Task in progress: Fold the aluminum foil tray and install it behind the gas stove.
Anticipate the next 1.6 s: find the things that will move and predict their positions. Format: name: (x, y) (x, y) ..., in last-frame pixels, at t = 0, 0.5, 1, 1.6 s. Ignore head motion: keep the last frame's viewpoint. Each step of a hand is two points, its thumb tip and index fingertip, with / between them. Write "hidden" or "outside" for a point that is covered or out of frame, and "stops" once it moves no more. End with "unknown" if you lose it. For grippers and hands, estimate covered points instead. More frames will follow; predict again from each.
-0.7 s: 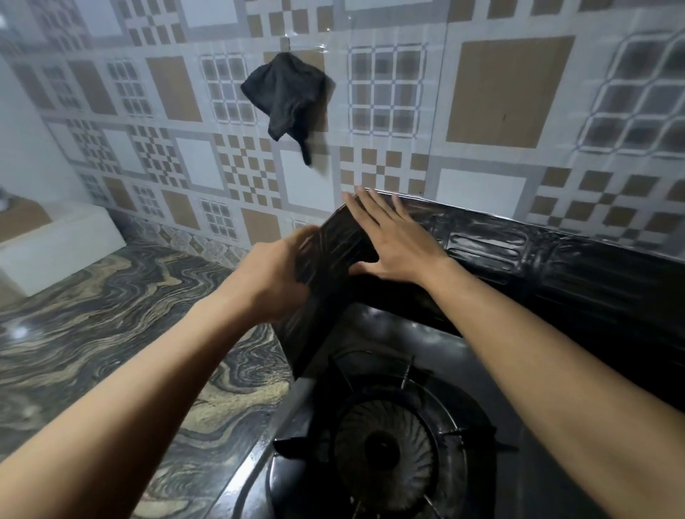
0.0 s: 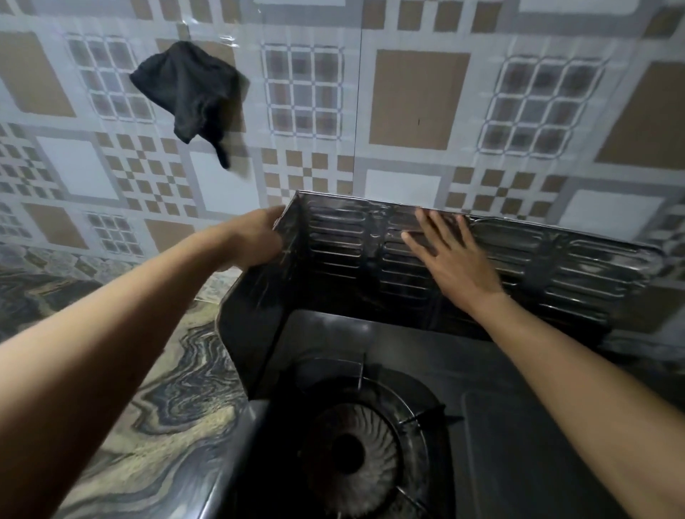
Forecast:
left hand: (290, 245)/(301, 226) (304, 254)/(308, 186) (431, 267)/(403, 215) (477, 264)/(409, 213)
right hand: (450, 259)/(407, 227) (451, 255)/(412, 224) (498, 286)/(480, 232) (528, 290)/(516, 242)

